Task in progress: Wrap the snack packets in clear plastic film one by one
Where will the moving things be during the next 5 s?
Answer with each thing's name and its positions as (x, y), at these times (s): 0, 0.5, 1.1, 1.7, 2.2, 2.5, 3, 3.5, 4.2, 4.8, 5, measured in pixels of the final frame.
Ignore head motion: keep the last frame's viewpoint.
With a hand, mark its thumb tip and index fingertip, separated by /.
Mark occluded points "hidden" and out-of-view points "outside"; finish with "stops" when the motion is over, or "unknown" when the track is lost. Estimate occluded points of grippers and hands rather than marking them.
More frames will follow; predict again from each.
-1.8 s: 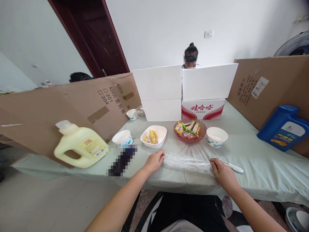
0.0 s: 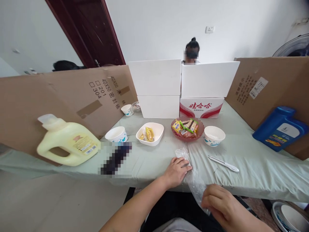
clear plastic film: (194, 179) (190, 168) (189, 168) (186, 168) (189, 167) (190, 171) (187, 165) (187, 165) (186, 164) hidden hidden
left hand: (187, 173)/(193, 169) (186, 177)/(195, 173) (176, 163)/(184, 162) (186, 162)/(192, 161) (186, 162)/(193, 162) (187, 163)/(193, 162) (182, 162)/(191, 151) (184, 159)/(188, 158) (184, 167)/(187, 168) (182, 168)/(185, 167) (182, 168)/(185, 167)
right hand: (211, 202)/(203, 208) (188, 152)/(184, 151) (187, 153)/(185, 152) (187, 180)/(184, 166) (191, 183)/(185, 175) (192, 186)/(183, 182) (189, 157)/(187, 156) (188, 157)/(188, 158) (190, 166)/(186, 166) (207, 136)/(208, 134) (204, 138)/(206, 137)

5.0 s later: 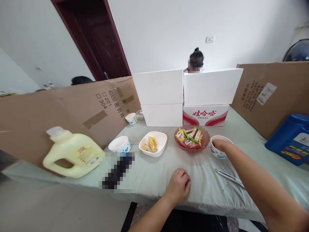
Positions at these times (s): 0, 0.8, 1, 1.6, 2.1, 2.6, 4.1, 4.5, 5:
clear plastic film: (153, 143) (153, 139) (173, 142) (196, 178) (196, 184) (181, 174) (186, 182) (200, 203) (189, 193)
yellow snack packet: (153, 144) (153, 140) (174, 145) (197, 185) (197, 188) (194, 186) stops
left hand: (187, 183)/(190, 181) (155, 141)/(151, 135) (173, 152)/(174, 145) (189, 186)/(194, 186) (192, 185)/(191, 173) (157, 173)/(157, 169) (162, 178)/(165, 178) (182, 189)/(188, 184) (170, 157)/(173, 155)
right hand: (210, 148)/(212, 146) (232, 186)/(230, 175) (232, 184)/(230, 175) (212, 184)/(203, 175) (236, 183)/(232, 176) (215, 183)/(212, 175) (217, 188)/(211, 183) (219, 216)/(214, 216) (208, 177)/(204, 167)

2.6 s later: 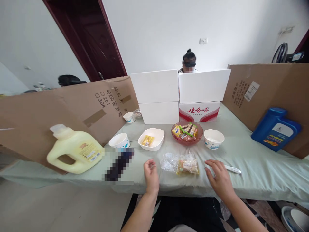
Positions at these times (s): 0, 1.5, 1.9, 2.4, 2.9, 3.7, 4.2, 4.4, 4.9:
clear plastic film: (178, 164) (182, 169) (195, 185) (185, 179) (187, 176) (186, 174) (183, 171) (184, 171) (187, 173)
yellow snack packet: (187, 167) (187, 167) (187, 167) (187, 167) (186, 157) (178, 133) stops
left hand: (156, 164)/(156, 161) (161, 167)/(164, 167) (179, 175)/(184, 170) (168, 149)/(170, 148) (183, 162)/(184, 152) (180, 161)/(180, 156) (160, 183)/(166, 181) (155, 193)/(165, 186) (161, 188)/(166, 183)
right hand: (207, 168)/(205, 162) (208, 171)/(204, 168) (210, 194)/(207, 195) (202, 165)/(198, 157) (199, 165)/(196, 159) (198, 166)/(196, 160) (200, 163)/(199, 159) (203, 159)/(202, 157) (225, 191)/(220, 181)

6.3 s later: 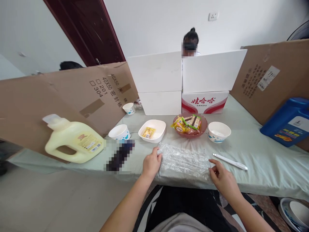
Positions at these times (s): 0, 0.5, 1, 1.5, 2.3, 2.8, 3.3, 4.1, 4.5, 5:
clear plastic film: (184, 163) (183, 162) (184, 163) (182, 165) (183, 163) (182, 161) (187, 166) (190, 160) (188, 157) (189, 157)
left hand: (160, 155)/(159, 150) (173, 159)/(175, 153) (183, 175)/(184, 156) (159, 179)/(164, 168) (161, 157)/(164, 152) (176, 160)/(177, 151) (171, 168)/(170, 158) (189, 187)/(191, 163) (188, 173)/(190, 163) (187, 154)/(189, 154)
right hand: (210, 168)/(208, 161) (205, 173)/(203, 172) (188, 173)/(189, 156) (196, 188)/(191, 172) (206, 161)/(204, 160) (186, 170)/(184, 159) (214, 183)/(205, 171) (193, 148)/(189, 144) (190, 147)/(188, 144) (192, 150)/(191, 143)

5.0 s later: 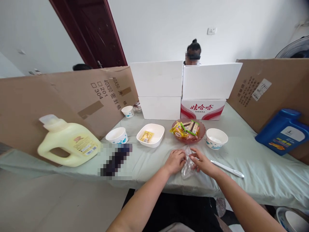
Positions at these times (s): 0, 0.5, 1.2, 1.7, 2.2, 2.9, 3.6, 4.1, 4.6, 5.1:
clear plastic film: (187, 163) (189, 164) (189, 164) (191, 161) (191, 172) (188, 164) (192, 164) (213, 134) hidden hidden
left hand: (185, 161)/(187, 160) (185, 160)/(189, 158) (185, 161)/(189, 157) (188, 161)/(191, 155) (188, 167)/(193, 160) (184, 164)/(189, 153) (188, 165)/(186, 164) (182, 162)/(186, 162) (184, 163)/(186, 163) (149, 134)/(149, 129)
right hand: (190, 156)/(190, 149) (196, 162)/(195, 158) (194, 173)/(189, 170) (191, 183)/(190, 167) (198, 187)/(190, 179) (190, 158)/(190, 159) (197, 159)/(193, 155) (216, 137)/(211, 135) (206, 134)/(208, 133) (219, 166)/(217, 163)

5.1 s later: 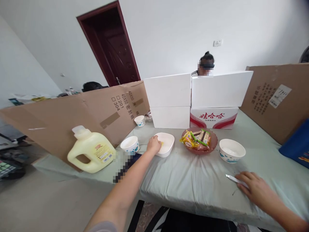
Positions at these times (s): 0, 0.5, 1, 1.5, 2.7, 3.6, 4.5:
yellow snack packet: (160, 143) (166, 148) (201, 176) (200, 181) (210, 180) (207, 184) (195, 140)
clear plastic film: (160, 142) (166, 148) (201, 174) (200, 177) (202, 177) (205, 200) (193, 186)
left hand: (160, 142)/(160, 138) (168, 151)/(164, 141) (200, 179)/(210, 180) (196, 191)/(202, 190) (180, 173)/(180, 170) (199, 224)/(201, 224) (193, 144)/(196, 137)
right hand: (237, 181)/(234, 177) (238, 182)/(235, 177) (238, 182)/(235, 176) (214, 180)/(209, 170) (231, 183)/(229, 181) (223, 221)/(220, 220) (213, 191)/(215, 176)

